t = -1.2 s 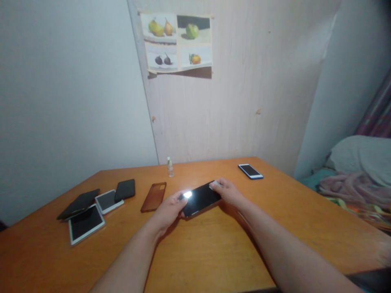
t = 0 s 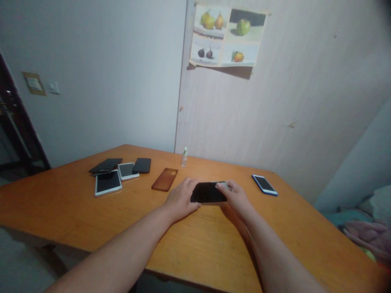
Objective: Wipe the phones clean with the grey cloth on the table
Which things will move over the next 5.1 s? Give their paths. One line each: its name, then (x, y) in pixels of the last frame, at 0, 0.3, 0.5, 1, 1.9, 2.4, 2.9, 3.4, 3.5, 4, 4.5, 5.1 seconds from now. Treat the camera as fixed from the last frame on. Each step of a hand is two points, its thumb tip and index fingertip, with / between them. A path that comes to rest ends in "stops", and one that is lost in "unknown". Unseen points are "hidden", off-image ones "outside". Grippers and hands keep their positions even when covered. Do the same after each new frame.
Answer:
black smartphone: (208, 193) (208, 193) (209, 193) (205, 188) (203, 185) (200, 191) (203, 197) (201, 198) (201, 199) (198, 200) stops
small grey cloth: (222, 186) (223, 188) hidden hidden (217, 194) (225, 189) (222, 188) (216, 196) (215, 196) (210, 198) (196, 204) (200, 197)
left hand: (199, 205)/(202, 184) (199, 205)/(201, 185) (200, 207)/(202, 185) (200, 203)/(199, 183) (199, 199)/(197, 181) (197, 204)/(192, 188) (201, 210)/(193, 197) (203, 212)/(193, 199) (203, 212)/(193, 199) (194, 215)/(190, 196) stops
right hand: (219, 184)/(222, 190) (216, 187)/(221, 190) (222, 182)/(223, 191) (221, 182)/(220, 190) (218, 184)/(218, 193) (224, 187)/(225, 189) (220, 186)/(222, 190) (218, 193)/(219, 195) (219, 194)/(219, 197) (214, 200)/(210, 199) (201, 207)/(196, 207) (203, 204)/(201, 199)

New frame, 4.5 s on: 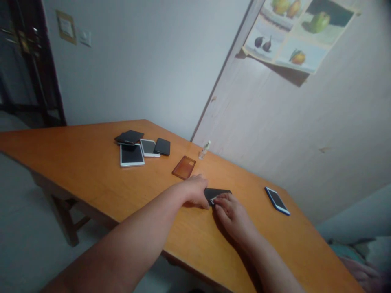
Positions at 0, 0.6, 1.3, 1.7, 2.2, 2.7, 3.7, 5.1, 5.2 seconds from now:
black smartphone: (213, 195) (213, 195) (214, 198) (217, 198) (217, 198) (216, 197) (224, 208) (218, 217) (218, 215)
small grey cloth: (213, 200) (218, 195) (223, 194) (226, 194) (227, 194) (227, 194) (218, 211) (216, 222) (213, 221)
left hand: (209, 210)/(206, 192) (211, 210)/(208, 193) (214, 210)/(212, 188) (214, 212)/(213, 185) (214, 211)/(212, 189) (214, 211)/(209, 195) (209, 220)/(204, 208) (205, 229)/(203, 212) (205, 228)/(203, 211)
right hand: (220, 205)/(213, 203) (221, 203)/(217, 196) (220, 198)/(215, 192) (224, 195)/(221, 191) (224, 200)/(223, 193) (225, 200)/(223, 197) (218, 225)/(210, 214) (216, 233)/(213, 218) (215, 233)/(211, 219)

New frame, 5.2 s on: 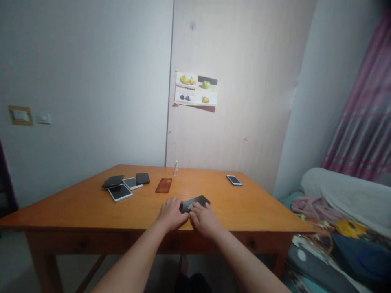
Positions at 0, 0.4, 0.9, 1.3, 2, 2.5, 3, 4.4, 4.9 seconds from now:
black smartphone: (194, 203) (193, 204) (192, 204) (192, 203) (192, 206) (191, 206) (190, 206) (191, 203) (186, 206)
small grey cloth: (191, 207) (205, 203) (205, 202) (192, 207) hidden hidden hidden hidden hidden
right hand: (193, 211)/(191, 208) (205, 205)/(203, 204) (205, 205)/(203, 206) (193, 212)/(191, 211) (199, 205)/(198, 206) (196, 206)/(195, 206) (195, 207)/(193, 206) (188, 204)/(187, 205) (184, 202)/(184, 207)

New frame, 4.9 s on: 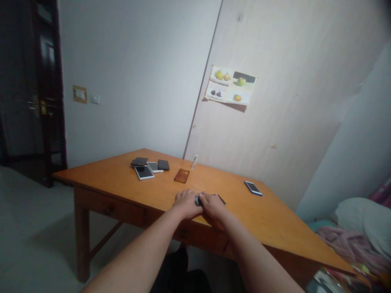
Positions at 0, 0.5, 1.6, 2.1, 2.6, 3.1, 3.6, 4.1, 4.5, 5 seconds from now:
small grey cloth: hidden (209, 202) (210, 195) (217, 202) (215, 196) (210, 202) (218, 197) (208, 198) (203, 200) (209, 195)
right hand: (201, 195)/(199, 200) (210, 207)/(207, 205) (209, 197)/(208, 198) (217, 206)/(214, 204) (214, 196)/(213, 197) (211, 208)/(208, 205) (218, 200)/(216, 201) (212, 202)/(208, 200) (207, 205)/(204, 202) (210, 200)/(208, 199)

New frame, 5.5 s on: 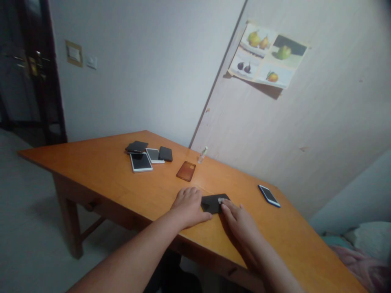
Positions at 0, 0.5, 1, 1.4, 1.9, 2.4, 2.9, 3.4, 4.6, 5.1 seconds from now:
black smartphone: (213, 203) (213, 203) (210, 203) (212, 203) (212, 203) (212, 202) (213, 204) (204, 209) (217, 198) (211, 191)
small grey cloth: (221, 201) (226, 196) (218, 196) (222, 192) (220, 193) (220, 191) (228, 205) hidden (223, 187) (223, 188)
left hand: (212, 217)/(203, 201) (212, 216)/(202, 202) (211, 216)/(202, 202) (212, 216)/(203, 202) (212, 215)/(202, 202) (210, 215)/(202, 202) (200, 200)/(200, 193) (211, 205)/(205, 189) (210, 206)/(224, 200) (205, 198)/(202, 182)
right hand: (222, 207)/(218, 203) (223, 203)/(221, 199) (217, 202)/(215, 199) (220, 197)/(218, 194) (218, 199)/(216, 196) (221, 196)/(217, 192) (229, 207)/(227, 213) (215, 220)/(209, 220) (226, 186)/(226, 186) (225, 187)/(226, 189)

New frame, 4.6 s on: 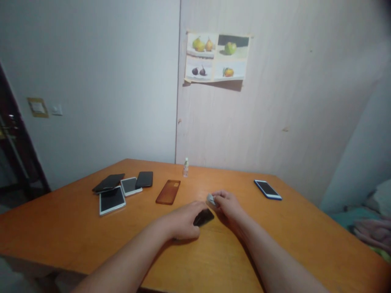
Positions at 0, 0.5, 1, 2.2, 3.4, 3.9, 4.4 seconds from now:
black smartphone: (202, 217) (198, 209) (200, 211) (199, 215) (199, 213) (202, 213) (203, 213)
small grey cloth: (211, 199) (211, 200) (213, 203) (208, 208) (206, 210) (215, 207) (220, 208)
left hand: (195, 231)/(212, 217) (190, 221)/(188, 200) (193, 225)/(193, 209) (199, 229)/(192, 212) stops
right hand: (213, 197)/(214, 197) (213, 198)/(215, 200) (215, 201)/(217, 201) (207, 213)/(208, 205) (205, 217)/(206, 206) (213, 213)/(215, 205) (217, 212)/(219, 206)

